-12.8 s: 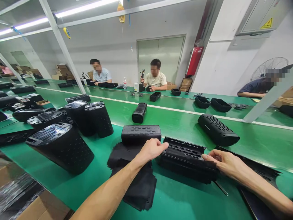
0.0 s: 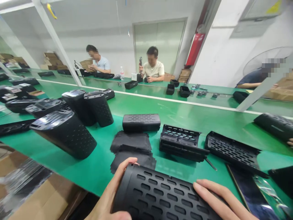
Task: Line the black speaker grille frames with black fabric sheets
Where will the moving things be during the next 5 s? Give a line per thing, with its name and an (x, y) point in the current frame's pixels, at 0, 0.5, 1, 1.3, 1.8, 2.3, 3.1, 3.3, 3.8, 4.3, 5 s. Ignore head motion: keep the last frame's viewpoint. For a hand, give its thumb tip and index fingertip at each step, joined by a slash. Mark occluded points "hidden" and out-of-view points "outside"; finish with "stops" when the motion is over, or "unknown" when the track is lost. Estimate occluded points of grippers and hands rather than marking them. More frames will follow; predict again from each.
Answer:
black speaker grille frame: (165, 197) (188, 124) (192, 111) (214, 122) stops
black speaker grille frame: (180, 142) (180, 142) (180, 142) (180, 142) (175, 162) (164, 199) (175, 198) (177, 199) (181, 200) (171, 200) (171, 205)
black fabric sheet: (135, 161) (135, 161) (135, 161) (136, 164) (127, 162) (146, 180) (175, 194) (177, 194) (182, 202) (171, 201) (171, 206)
left hand: (131, 193)/(138, 160) (127, 163)/(128, 165) (132, 164)/(129, 166) (131, 163)/(132, 168) (117, 157)/(117, 165) (141, 180)/(142, 191) (156, 173)/(157, 173) (157, 175)/(157, 168) (159, 175)/(154, 173) (148, 178)/(151, 171) (145, 195)/(149, 173)

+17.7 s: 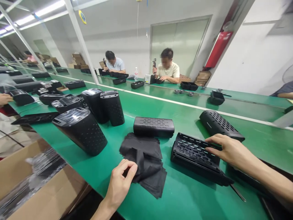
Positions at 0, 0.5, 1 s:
black speaker grille frame: (197, 156) (190, 216) outside
black fabric sheet: (144, 166) (141, 171) outside
left hand: (135, 166)/(135, 173) (122, 171)/(126, 177) outside
right hand: (206, 146)/(205, 143) (206, 198)/(202, 197) (191, 216)/(188, 206)

